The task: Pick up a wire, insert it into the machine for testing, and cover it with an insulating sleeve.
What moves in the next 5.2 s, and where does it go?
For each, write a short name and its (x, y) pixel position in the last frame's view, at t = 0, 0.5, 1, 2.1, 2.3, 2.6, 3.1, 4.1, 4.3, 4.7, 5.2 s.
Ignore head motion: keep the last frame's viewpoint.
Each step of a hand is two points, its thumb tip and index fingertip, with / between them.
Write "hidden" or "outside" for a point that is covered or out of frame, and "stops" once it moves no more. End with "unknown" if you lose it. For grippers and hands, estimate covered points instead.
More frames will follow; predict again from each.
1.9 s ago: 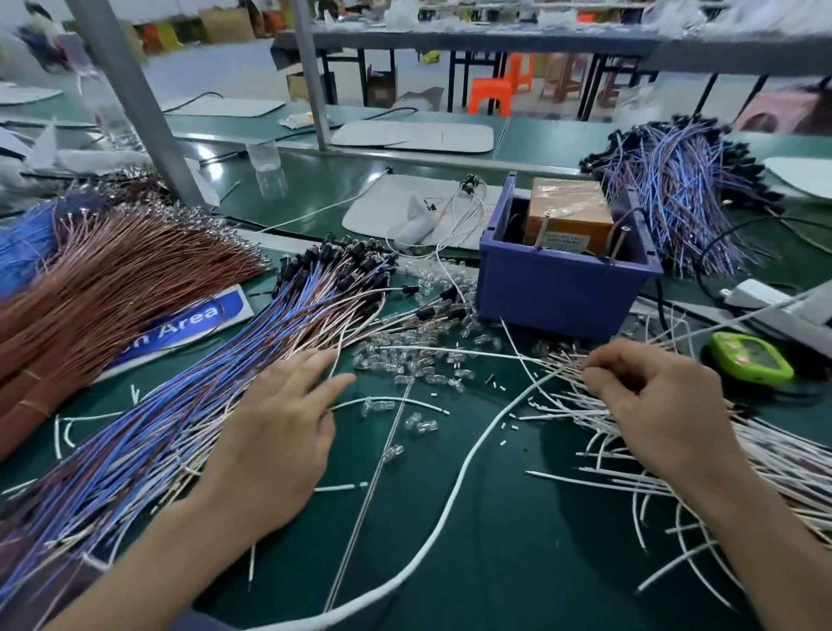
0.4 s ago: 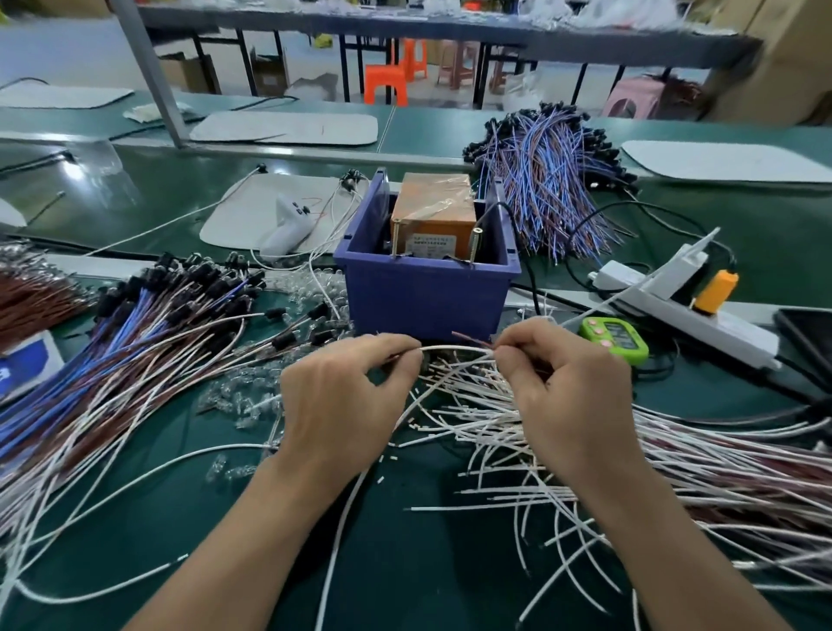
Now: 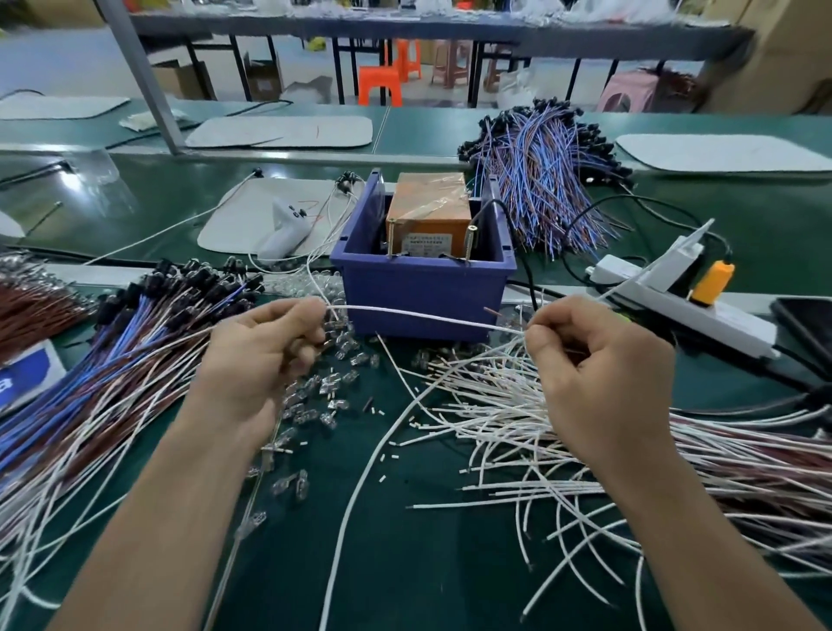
white and brown wire pair with black socket: (501, 329) (470, 350) (456, 432) (455, 363) (457, 359) (461, 356) (466, 361) (428, 351) (422, 354) (442, 308) (434, 341)
left hand: (326, 303)/(323, 314) (308, 286)/(325, 285) (364, 281)/(372, 250) (348, 242)/(358, 249) (350, 240)/(359, 251) (350, 237)/(359, 248) (351, 237)/(357, 249) (262, 256)/(258, 252) (325, 281)/(318, 270) (451, 317)/(447, 299) (382, 344)/(396, 344)
right hand: (534, 328)/(529, 334) (490, 363)/(490, 375) (492, 286)/(492, 298) (486, 250)/(486, 261) (491, 248)/(490, 260) (496, 247)/(498, 257) (491, 242)/(493, 256) (451, 340)/(456, 354) (432, 333)/(445, 348) (427, 295)/(443, 304) (465, 338)/(481, 356)

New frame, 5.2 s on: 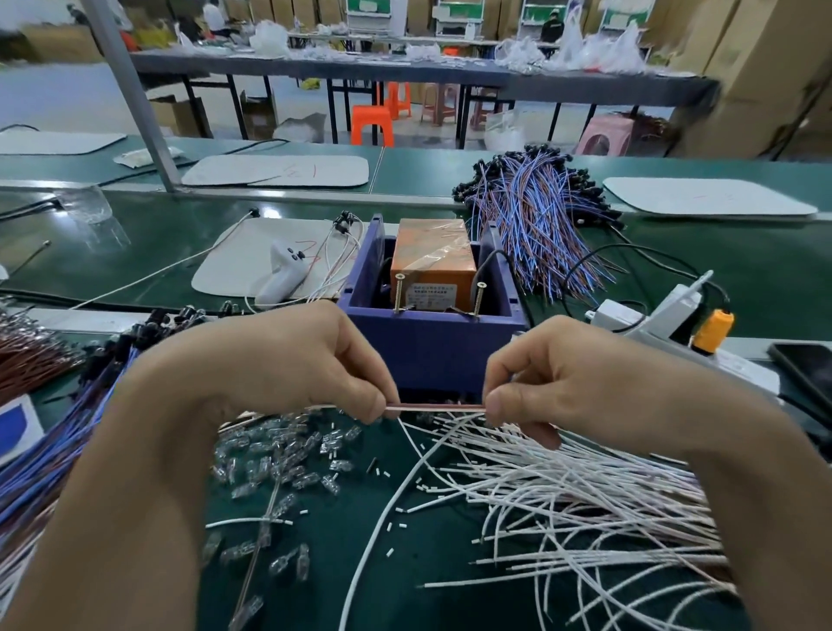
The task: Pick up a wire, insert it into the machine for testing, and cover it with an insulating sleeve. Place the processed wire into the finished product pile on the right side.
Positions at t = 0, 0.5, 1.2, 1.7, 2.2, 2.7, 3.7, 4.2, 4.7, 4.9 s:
white and brown wire pair with black socket: (449, 409) (578, 481) (747, 511) hidden hidden hidden hidden hidden hidden hidden
white and brown wire pair with black socket: hidden hidden hidden hidden hidden (178, 428) (283, 407) (431, 403) (481, 389) (506, 366)
left hand: (396, 415)/(408, 411) (510, 470)/(509, 478) (569, 480)/(601, 497) (591, 443)/(625, 447) (163, 423)/(203, 412) (170, 451)/(162, 442) (261, 434)/(262, 418) (266, 446)/(265, 442) (159, 345)/(192, 333) (208, 371)/(216, 338)
right hand: (479, 403)/(497, 424) (629, 483)/(646, 498) outside (661, 493)/(612, 483) (273, 413)/(221, 415) (230, 431)/(196, 435) (360, 367)/(298, 403) (648, 360)/(632, 356) (685, 411)/(674, 411) (674, 420)/(671, 423)

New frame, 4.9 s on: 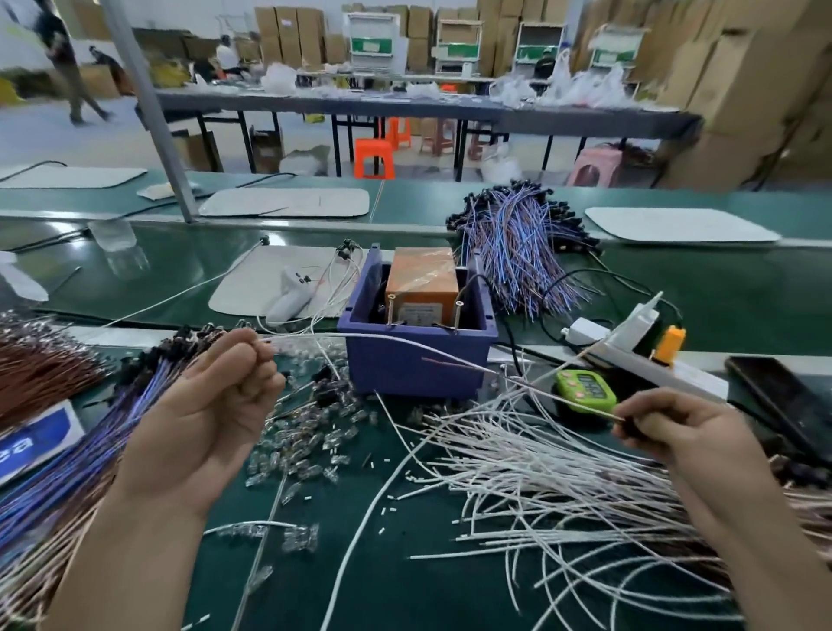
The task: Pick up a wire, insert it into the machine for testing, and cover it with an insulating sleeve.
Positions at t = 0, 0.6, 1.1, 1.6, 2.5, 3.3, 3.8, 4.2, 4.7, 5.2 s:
white and brown wire pair with black socket: (478, 368) (460, 418) (485, 413) (441, 419) (419, 440) (403, 400) (450, 486) (432, 472) (438, 492) (424, 456)
left hand: (243, 366)/(246, 343) (410, 354)/(435, 355) (461, 409)/(451, 420) (456, 372)/(460, 381) (409, 265)/(428, 282) (380, 250)/(411, 232) (393, 247)/(431, 235) (353, 239)/(374, 248) (308, 356)/(350, 338) (425, 356)/(422, 348)
right hand: (629, 419)/(622, 420) (626, 431)/(617, 428) (636, 425)/(632, 422) (460, 396)/(435, 366) (464, 322)/(467, 333) (395, 356)/(395, 379) (415, 355)/(426, 376) (467, 323)/(479, 364) (458, 333)/(466, 370) (430, 333)/(427, 335)

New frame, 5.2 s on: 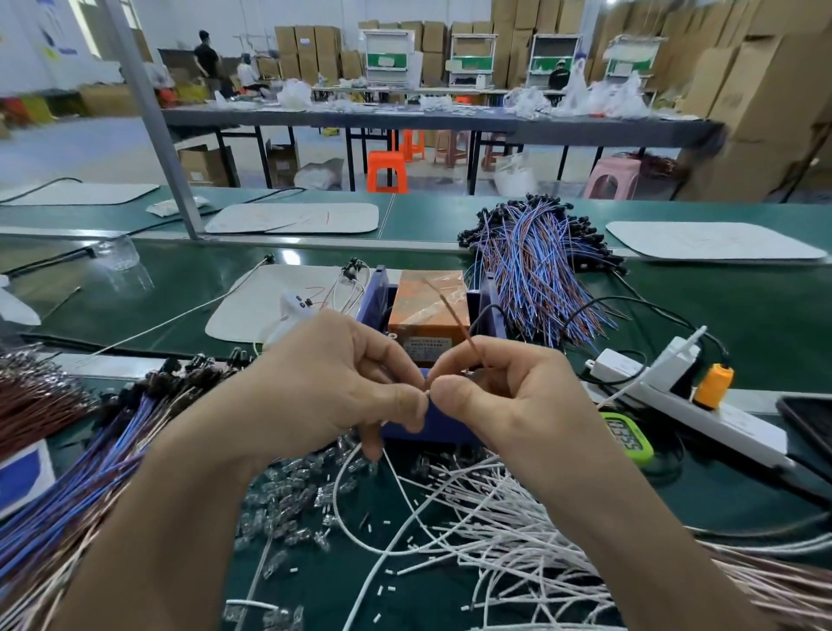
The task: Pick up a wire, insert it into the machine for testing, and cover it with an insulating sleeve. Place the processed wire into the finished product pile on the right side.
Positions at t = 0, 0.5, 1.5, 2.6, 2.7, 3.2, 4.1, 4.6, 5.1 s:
white and brown wire pair with black socket: (422, 549) (435, 585) (460, 495) (475, 510) (477, 529) (540, 506) (726, 602) (762, 571) (737, 565)
left hand: (426, 414)/(423, 404) (424, 425)/(430, 413) (354, 386)/(369, 396) (364, 406)/(368, 417) (378, 413)/(378, 422) (440, 379)/(429, 372) outside/(764, 623) (662, 552)/(702, 567) (611, 551)/(624, 559)
right hand: (432, 390)/(429, 390) (456, 380)/(460, 392) (518, 369)/(525, 398) (534, 376)/(537, 410) (530, 395)/(529, 427) (643, 500)/(656, 536) (738, 605)/(741, 575) outside outside

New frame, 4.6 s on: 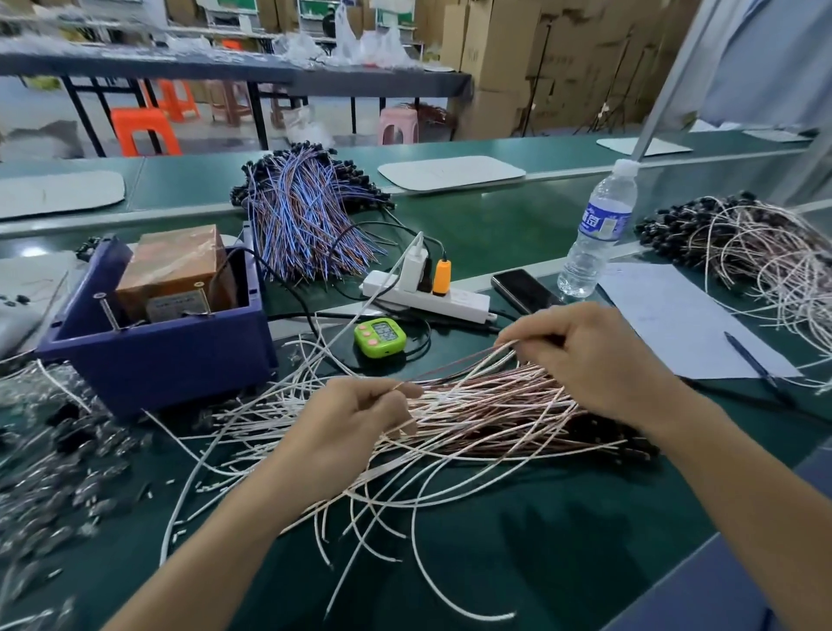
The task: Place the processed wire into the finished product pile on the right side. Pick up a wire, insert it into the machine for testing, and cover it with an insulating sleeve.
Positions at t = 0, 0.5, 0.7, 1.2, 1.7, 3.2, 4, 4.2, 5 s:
white and brown wire pair with black socket: hidden hidden hidden hidden outside outside (203, 359) (198, 356) (251, 348)
left hand: (398, 398)/(421, 396) (373, 415)/(378, 416) (380, 405)/(384, 403) (36, 494)/(46, 492) outside outside (195, 371)/(197, 360) (187, 363)/(180, 364) (134, 362)/(153, 355)
right hand: (511, 344)/(494, 346) (547, 381)/(511, 368) (494, 388)/(456, 369) (101, 465)/(40, 493) outside (45, 375)/(56, 404) (197, 347)/(212, 347) (200, 358)/(211, 349) (253, 309)/(252, 319)

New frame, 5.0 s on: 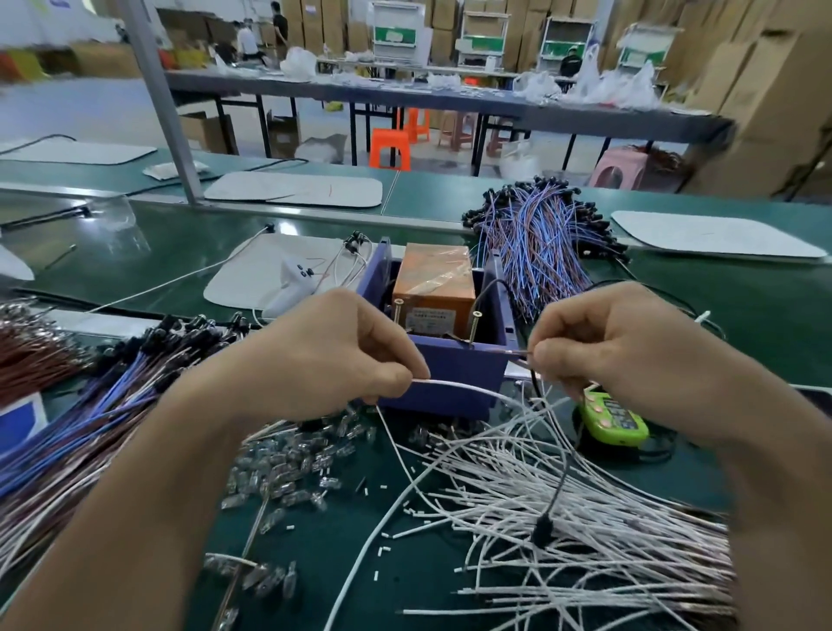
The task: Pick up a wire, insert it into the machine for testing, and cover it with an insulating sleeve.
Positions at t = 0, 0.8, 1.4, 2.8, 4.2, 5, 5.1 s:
white and brown wire pair with black socket: (523, 403) (552, 385) (529, 378) (502, 395) (403, 406) (365, 424) (375, 416)
left hand: (413, 375)/(434, 377) (424, 392)/(437, 356) (423, 355)/(410, 351) (372, 339)/(381, 348) (373, 378)/(373, 339) (283, 393)/(291, 383) (255, 389)/(264, 379)
right hand: (529, 358)/(533, 373) (561, 363)/(563, 376) (533, 355)/(528, 365) (493, 341)/(501, 348) (420, 427)/(426, 403) (409, 474)/(404, 446) (431, 456)/(416, 434)

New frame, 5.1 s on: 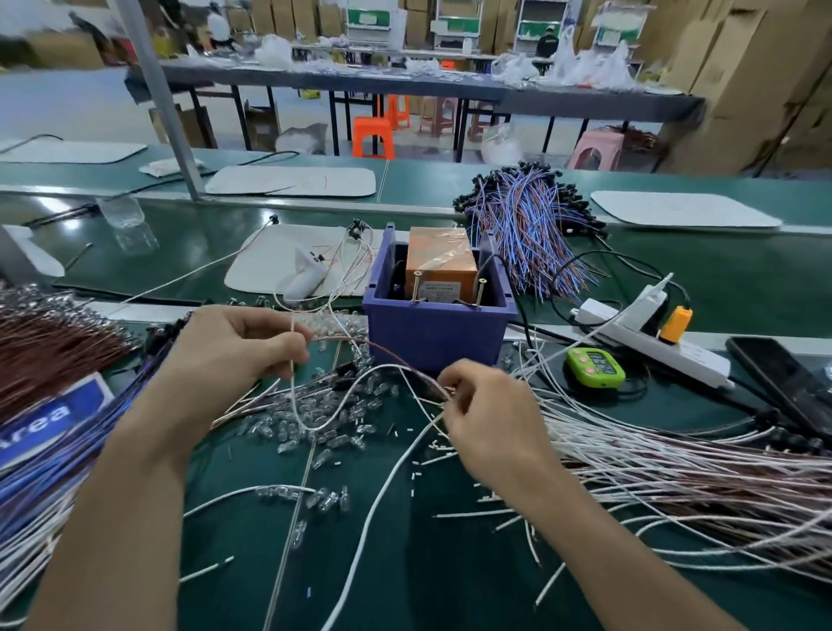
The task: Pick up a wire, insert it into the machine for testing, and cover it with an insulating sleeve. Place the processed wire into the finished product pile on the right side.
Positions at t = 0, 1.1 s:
white and brown wire pair with black socket: (403, 368) (683, 442)
left hand: (304, 350)/(313, 341) (577, 441)/(602, 456)
right hand: (450, 399)/(436, 384) (773, 443)/(771, 445)

